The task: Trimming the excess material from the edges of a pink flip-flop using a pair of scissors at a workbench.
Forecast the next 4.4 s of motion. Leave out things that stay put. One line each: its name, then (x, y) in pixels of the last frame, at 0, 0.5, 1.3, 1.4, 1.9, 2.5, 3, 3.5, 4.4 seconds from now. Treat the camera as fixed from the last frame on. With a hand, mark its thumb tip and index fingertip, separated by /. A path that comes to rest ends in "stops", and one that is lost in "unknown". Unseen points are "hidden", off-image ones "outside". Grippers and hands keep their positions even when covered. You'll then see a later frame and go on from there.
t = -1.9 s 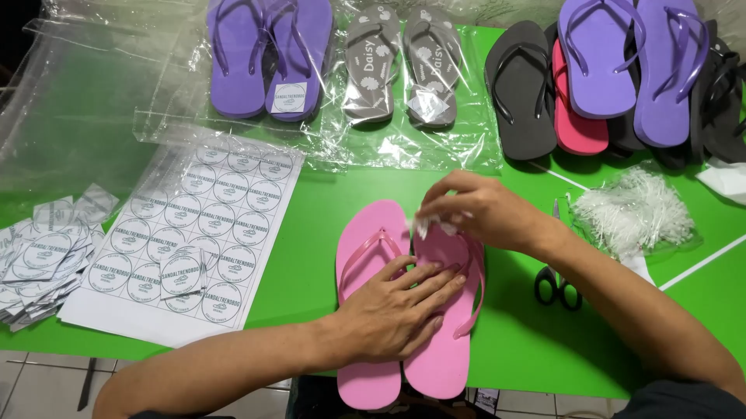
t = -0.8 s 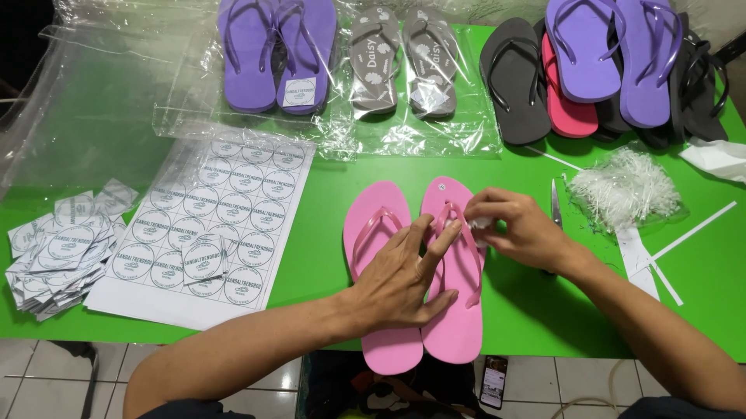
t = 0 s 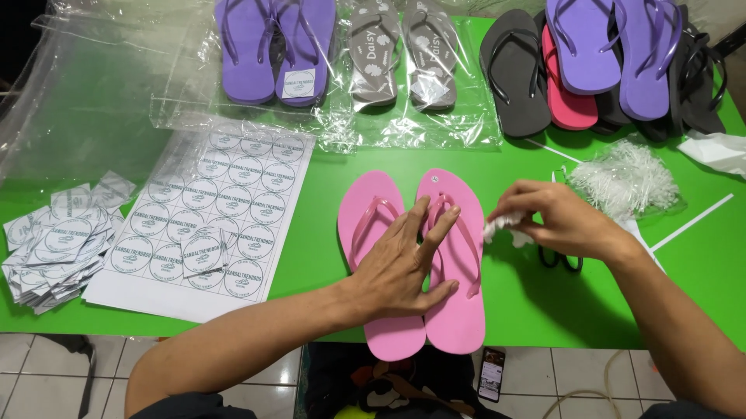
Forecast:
pink flip-flop with size sticker: (455, 262) (454, 264) (453, 263) (455, 268) (456, 256) (457, 261) (460, 266) (464, 220) (464, 220)
pink flip-flop: (382, 265) (379, 265) (371, 259) (373, 258) (376, 253) (367, 251) (366, 249) (369, 254) (365, 265)
crumpled white tissue: (506, 227) (480, 224) (427, 254) (435, 246) (446, 280) (426, 281) (476, 306) (500, 315) (383, 261)
left hand: (455, 283)/(455, 211) (455, 312)/(453, 198) (451, 306)/(459, 202) (451, 308)/(462, 203) (442, 303)/(455, 204) (453, 243)/(459, 202) (440, 245)/(458, 200) (445, 230)/(452, 183) (365, 234)/(372, 192)
right hand: (509, 230)/(490, 221) (479, 220)/(463, 206) (429, 262)/(424, 259) (440, 243)/(434, 246) (434, 277)/(430, 276) (432, 282)/(427, 280) (492, 315)/(476, 299) (506, 329)/(490, 310) (387, 260)/(380, 258)

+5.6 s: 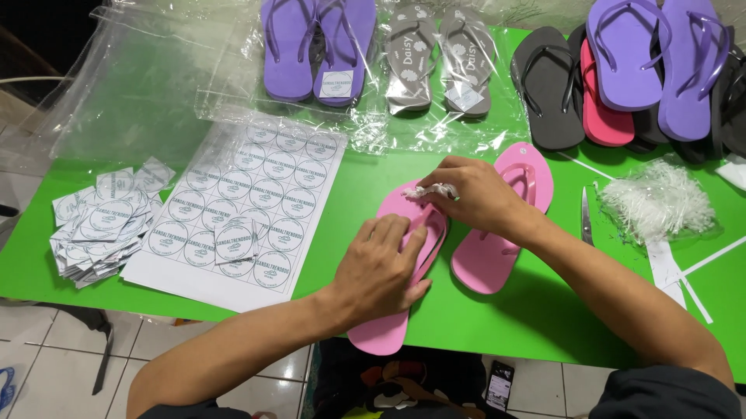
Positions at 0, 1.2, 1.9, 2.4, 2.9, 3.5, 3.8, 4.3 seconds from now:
crumpled white tissue: (434, 192) (470, 243) (402, 283) (377, 291) (388, 362) (391, 313) (392, 292) (432, 249)
left hand: (427, 283)/(424, 229) (424, 244)/(402, 201) (409, 240)/(397, 207) (411, 240)/(396, 214) (412, 220)/(400, 197) (382, 223)/(392, 219) (383, 224)/(392, 224) (390, 241)/(369, 217)
right hand: (428, 197)/(423, 186) (468, 244)/(456, 234) (418, 290)/(404, 283) (381, 303)/(371, 285) (392, 375)/(368, 362) (399, 231)/(394, 227) (401, 295)/(394, 295) (436, 254)/(424, 236)

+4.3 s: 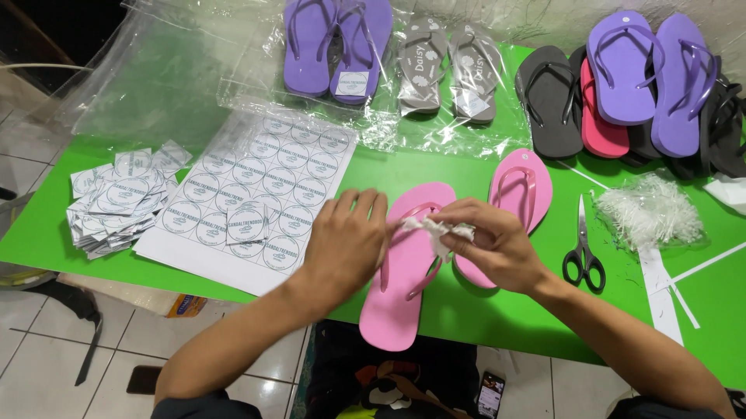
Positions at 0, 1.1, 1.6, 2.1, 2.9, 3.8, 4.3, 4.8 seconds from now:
pink flip-flop with size sticker: (513, 207) (513, 207) (513, 207) (513, 207) (513, 207) (502, 245) stops
pink flip-flop: (403, 265) (410, 255) (410, 260) (407, 259) (403, 250) stops
crumpled white tissue: (441, 233) (422, 169) (446, 191) (458, 199) (517, 266) (504, 249) (509, 212) (523, 173)
left hand: (399, 227)/(380, 203) (426, 301)/(429, 270) (440, 275)/(422, 215) (411, 264)/(412, 212) (427, 250)/(412, 203) (467, 327)/(493, 301) stops
right hand: (444, 238)/(433, 220) (424, 170)/(418, 159) (446, 202)/(434, 186) (452, 202)/(440, 192) (511, 270)/(497, 256) (508, 255)/(500, 240) (509, 218)/(503, 203) (518, 183)/(514, 170)

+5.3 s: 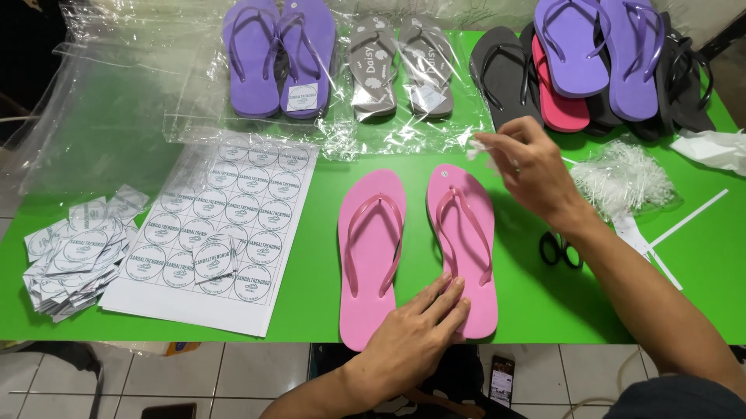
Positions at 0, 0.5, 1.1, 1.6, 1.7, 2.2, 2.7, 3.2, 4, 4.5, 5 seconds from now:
pink flip-flop with size sticker: (465, 250) (466, 248) (470, 247) (467, 246) (466, 239) (481, 196) (468, 174) (463, 177) (458, 167) (450, 155) (431, 151)
crumpled white tissue: (483, 149) (582, 188) (708, 236) stops
left hand: (447, 329)/(467, 300) (445, 328)/(472, 297) (418, 299)/(415, 256) (433, 233)/(447, 199) (444, 204)/(443, 165) (467, 214)/(468, 172) (444, 190)/(434, 147) (461, 200)/(441, 150) (454, 195)/(459, 167) (470, 223)/(476, 212) (461, 215)/(463, 209)

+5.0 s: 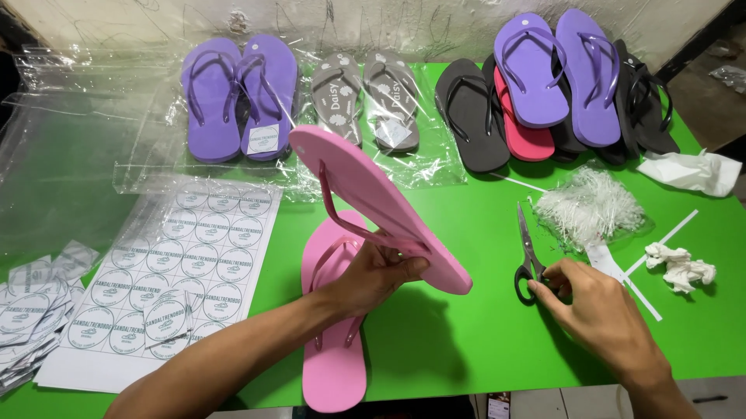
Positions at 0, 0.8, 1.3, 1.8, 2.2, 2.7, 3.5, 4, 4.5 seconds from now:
pink flip-flop with size sticker: (380, 209) (396, 200) (422, 207) (400, 222) (379, 212) (373, 212) (365, 219) (359, 230) (358, 228)
black-handled scissors: (530, 261) (529, 270) (527, 270) (524, 271) (522, 271) (524, 264) (488, 330) (476, 330) (479, 331)
left hand: (424, 266)/(425, 260) (422, 257)/(420, 214) (439, 286)/(442, 252) (434, 281)/(442, 258) (419, 275)/(428, 257) (420, 273)/(426, 254) (421, 276)/(424, 262) stops
right hand: (532, 294)/(546, 284) (545, 297)/(541, 265) (468, 299)/(473, 217) (454, 283)/(447, 236) (538, 310)/(542, 285) (539, 299)/(521, 258) (477, 371)/(489, 324) (468, 364)/(484, 332) (470, 362)/(486, 335)

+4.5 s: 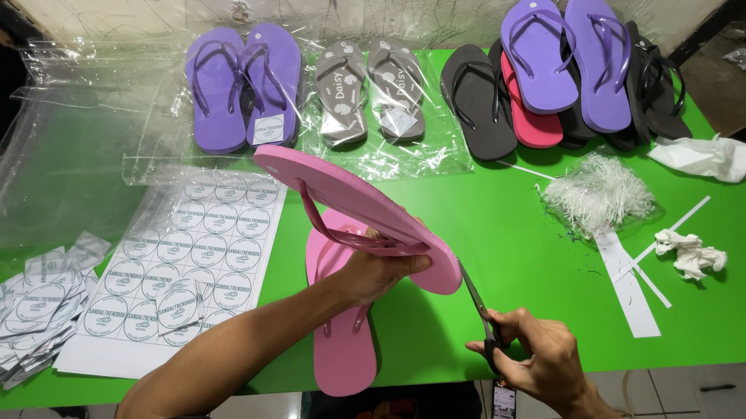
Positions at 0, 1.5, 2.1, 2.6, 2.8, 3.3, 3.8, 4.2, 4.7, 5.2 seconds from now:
pink flip-flop with size sticker: (364, 214) (370, 209) (375, 210) (378, 210) (379, 213) (382, 211) (386, 211) (389, 212) (398, 210) (407, 218)
black-handled scissors: (485, 317) (492, 316) (489, 316) (493, 313) (486, 314) (495, 311) (490, 315) (488, 314) (485, 308) (505, 312)
left hand: (427, 264)/(428, 249) (427, 267)/(428, 259) (427, 271)/(428, 262) (426, 273)/(425, 265) (427, 275)/(432, 259) (427, 278)/(432, 263) (429, 280)/(437, 266) (428, 280)/(436, 263) (429, 279)/(441, 260) (428, 258)/(429, 260)
right hand: (477, 347)/(492, 321) (486, 342)/(498, 317) (481, 347)/(497, 322) (482, 350)/(495, 311) (478, 353)/(492, 313) (485, 347)/(499, 310) (485, 341)/(498, 317) (490, 336)/(497, 316) (474, 347)/(489, 310) (492, 350)/(505, 316)

